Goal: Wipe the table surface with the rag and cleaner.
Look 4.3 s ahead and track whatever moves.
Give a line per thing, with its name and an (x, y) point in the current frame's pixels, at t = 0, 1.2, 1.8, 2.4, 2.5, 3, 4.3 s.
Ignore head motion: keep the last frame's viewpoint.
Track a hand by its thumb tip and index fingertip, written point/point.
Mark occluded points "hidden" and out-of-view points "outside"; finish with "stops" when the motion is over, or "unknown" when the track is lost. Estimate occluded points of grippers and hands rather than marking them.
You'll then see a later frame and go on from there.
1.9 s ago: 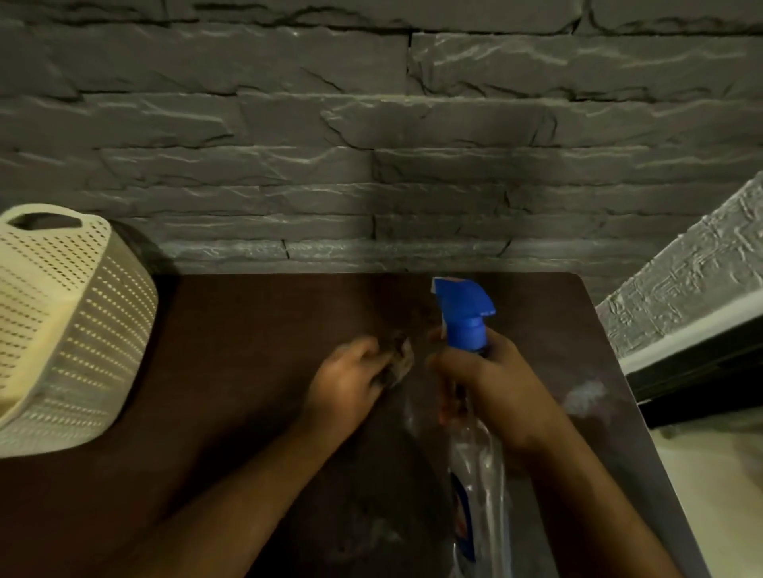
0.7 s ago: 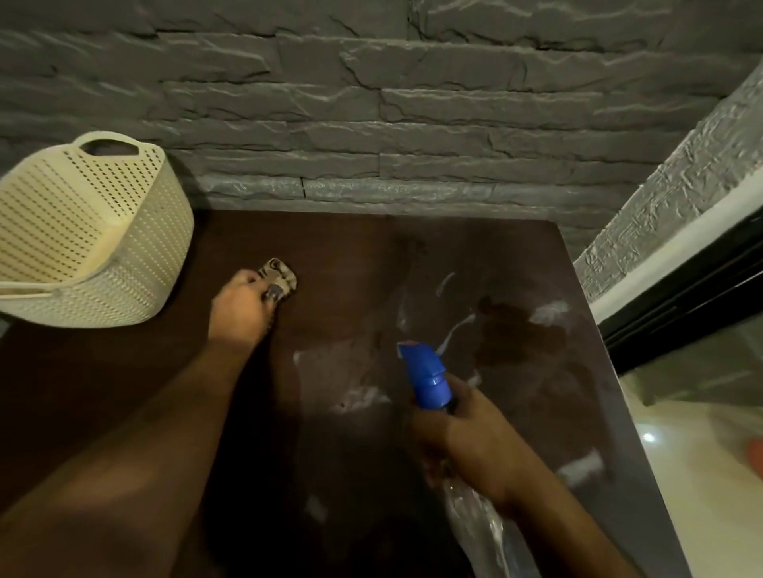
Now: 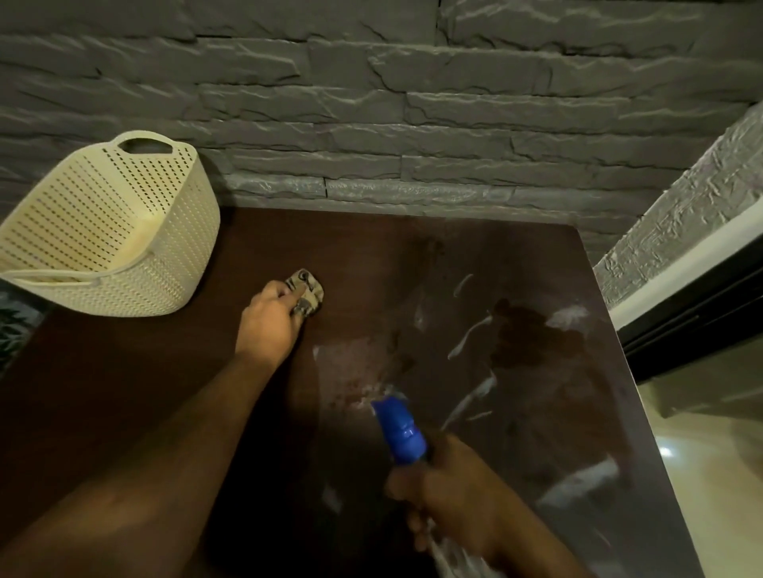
patterned rag: (303, 294) (381, 269) (396, 384) (285, 362) (283, 311) (239, 380) (259, 388)
clear spray bottle with blue nozzle: (444, 539) (465, 443) (487, 561) outside outside outside outside
left hand: (296, 317)/(301, 290) (375, 297)/(381, 282) (357, 406)/(375, 376) (269, 379)/(285, 351) (270, 329)/(275, 305) (228, 407)/(239, 371) (239, 419)/(248, 377)
right hand: (387, 478)/(384, 450) (424, 376)/(432, 361) (437, 469)/(447, 455) (410, 505)/(416, 479) (410, 525)/(416, 498) outside outside

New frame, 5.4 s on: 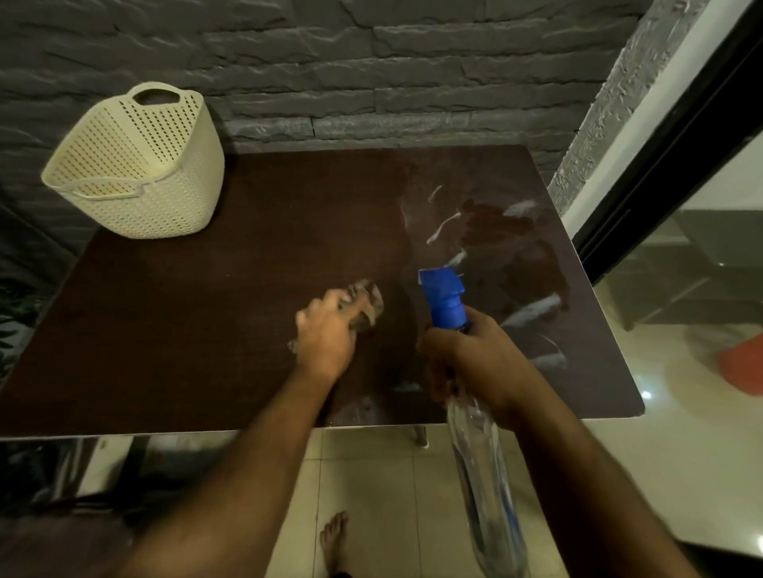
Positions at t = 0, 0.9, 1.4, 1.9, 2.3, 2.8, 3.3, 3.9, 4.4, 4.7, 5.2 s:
patterned rag: (361, 305) (364, 317) (364, 292) (358, 249) (344, 172) (346, 153) (416, 196) (379, 167) (394, 149) (396, 176) (398, 166)
clear spray bottle with blue nozzle: (470, 411) (500, 409) (537, 395) (508, 321) (455, 186) (467, 175) (478, 171) (477, 168) (511, 163) (504, 175) (502, 178)
left hand: (349, 344)/(365, 307) (352, 341)/(366, 305) (359, 319)/(372, 289) (347, 261)/(357, 233) (337, 183)/(341, 161) (338, 163)/(340, 142) (397, 207)/(413, 187) (373, 178)/(375, 163) (391, 160)/(392, 147) (389, 184)/(395, 162) (392, 165)/(399, 149)
right hand: (415, 345)/(420, 333) (451, 339)/(458, 323) (487, 322)/(495, 308) (467, 273)/(470, 259) (424, 155)/(430, 152) (440, 154)/(443, 152) (452, 140)/(459, 144) (446, 142)/(453, 137) (484, 132)/(486, 136) (476, 149)/(482, 148) (473, 144)/(479, 150)

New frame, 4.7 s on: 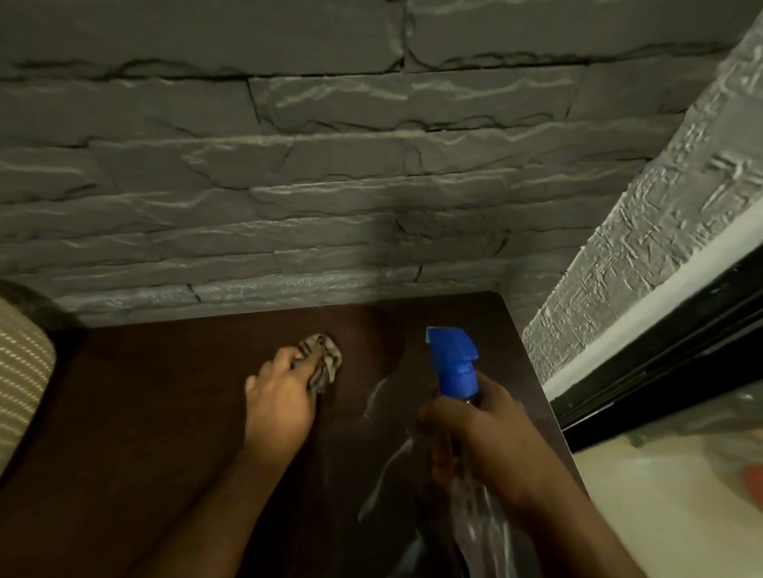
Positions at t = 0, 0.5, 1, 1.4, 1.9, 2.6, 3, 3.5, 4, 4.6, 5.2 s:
patterned rag: (317, 364) (322, 340) (261, 336) (271, 392) (355, 525) (312, 381) (300, 444) outside outside (223, 491) outside
clear spray bottle with blue nozzle: (473, 489) (470, 518) outside outside outside outside outside outside outside outside hidden
left hand: (307, 380)/(316, 342) (313, 342)/(324, 314) (244, 357)/(253, 323) (257, 415)/(266, 375) (330, 562)/(351, 501) (293, 396)/(314, 362) (275, 473)/(308, 425) outside/(350, 545) outside (200, 526)/(225, 472) outside
right hand: (420, 417)/(431, 408) (413, 427)/(425, 417) (417, 528)/(425, 498) outside outside (425, 527)/(434, 505) (426, 507)/(440, 492) outside outside outside unknown

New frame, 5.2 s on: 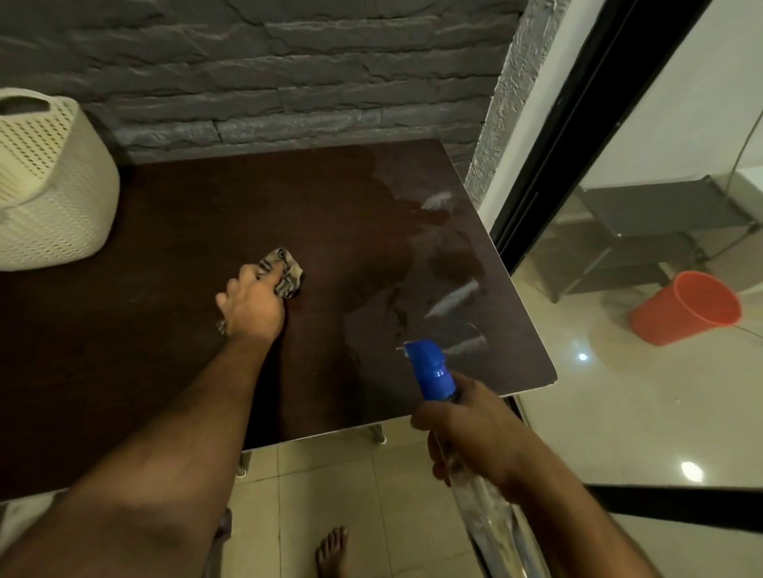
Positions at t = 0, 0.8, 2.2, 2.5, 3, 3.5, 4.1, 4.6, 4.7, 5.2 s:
patterned rag: (280, 274) (396, 328) (375, 340) (338, 329) (385, 404) (400, 404) (369, 353) (342, 206) (335, 190) (330, 153)
clear spray bottle with blue nozzle: (469, 481) (499, 428) (550, 543) outside (549, 543) (551, 537) (594, 480) (453, 259) (439, 225) (455, 176)
left hand: (268, 294)/(278, 266) (374, 339)/(395, 311) (354, 357)/(377, 326) (320, 350)/(337, 313) (359, 422)/(393, 388) (372, 419)/(402, 385) (347, 362)/(367, 324) (329, 216)/(339, 191) (322, 199)/(330, 173) (319, 164)/(325, 141)
right hand: (412, 417)/(422, 392) (452, 362)/(459, 342) (479, 454)/(490, 430) (438, 529)/(445, 495) (486, 461)/(496, 438) (489, 449)/(497, 429) (532, 400)/(534, 378) (422, 227)/(419, 227) (409, 195)/(409, 196) (432, 147)/(437, 144)

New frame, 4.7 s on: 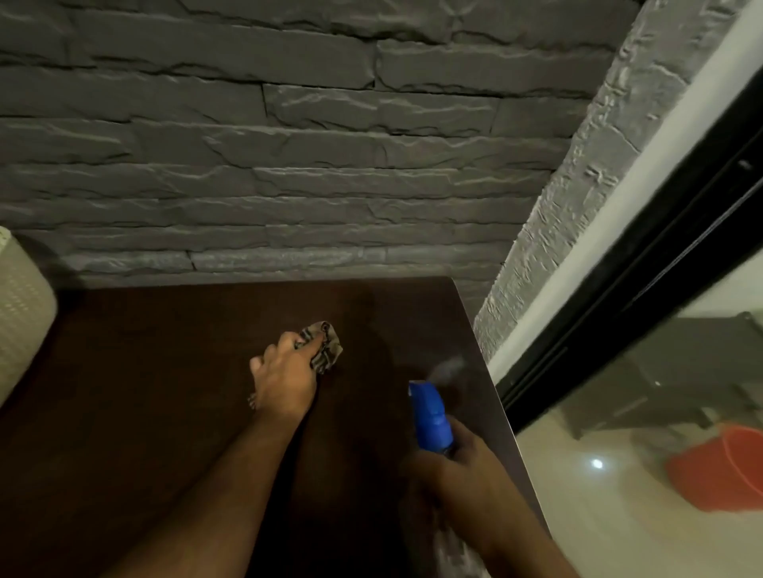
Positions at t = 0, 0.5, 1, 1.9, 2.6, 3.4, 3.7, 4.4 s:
patterned rag: (320, 347) (322, 291) (355, 289) (413, 283) (433, 321) (440, 362) (386, 300) (407, 386)
clear spray bottle with blue nozzle: (452, 530) (475, 386) (473, 390) (498, 377) (521, 384) (514, 412) (526, 410) (532, 523)
left hand: (301, 359)/(315, 325) (307, 304)/(318, 276) (348, 295)/(355, 276) (400, 294)/(406, 277) (417, 316)/(431, 298) (405, 370)/(425, 349) (378, 303)/(384, 287) (372, 391)/(397, 363)
right hand: (407, 465)/(409, 443) (444, 333)/(452, 331) (441, 335)/(447, 332) (470, 336)/(466, 336) (493, 349)/(482, 342) (470, 384)/(485, 367) (490, 398)/(487, 361) (485, 477)/(500, 453)

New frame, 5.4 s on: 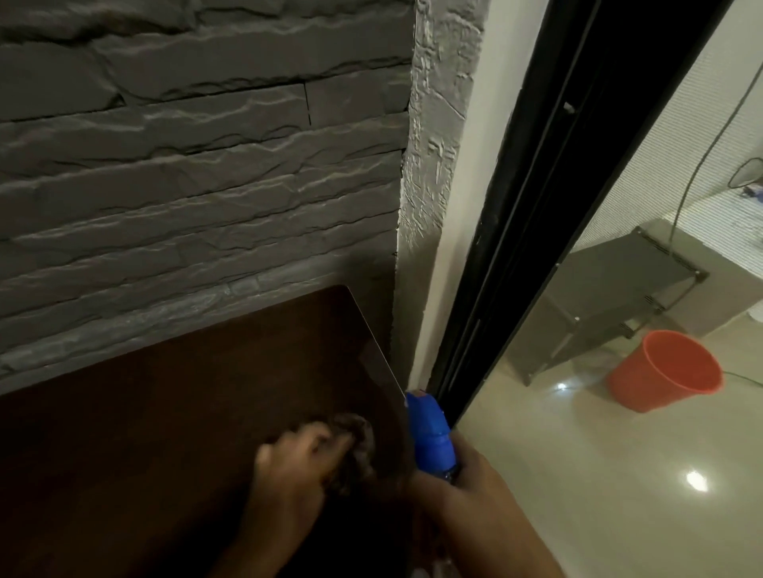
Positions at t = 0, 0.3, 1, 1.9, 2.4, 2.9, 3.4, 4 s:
patterned rag: (346, 450) (377, 347) (337, 378) (351, 567) (433, 510) (419, 522) outside outside
clear spray bottle with blue nozzle: (439, 536) (421, 501) (425, 501) outside outside outside outside hidden
left hand: (309, 436)/(337, 404) (363, 356)/(374, 332) (310, 373)/(327, 343) outside/(356, 561) (398, 540)/(416, 492) (398, 529)/(421, 494) outside outside
right hand: (384, 490)/(400, 441) (382, 457)/(388, 425) (379, 440)/(396, 424) outside outside outside outside unknown

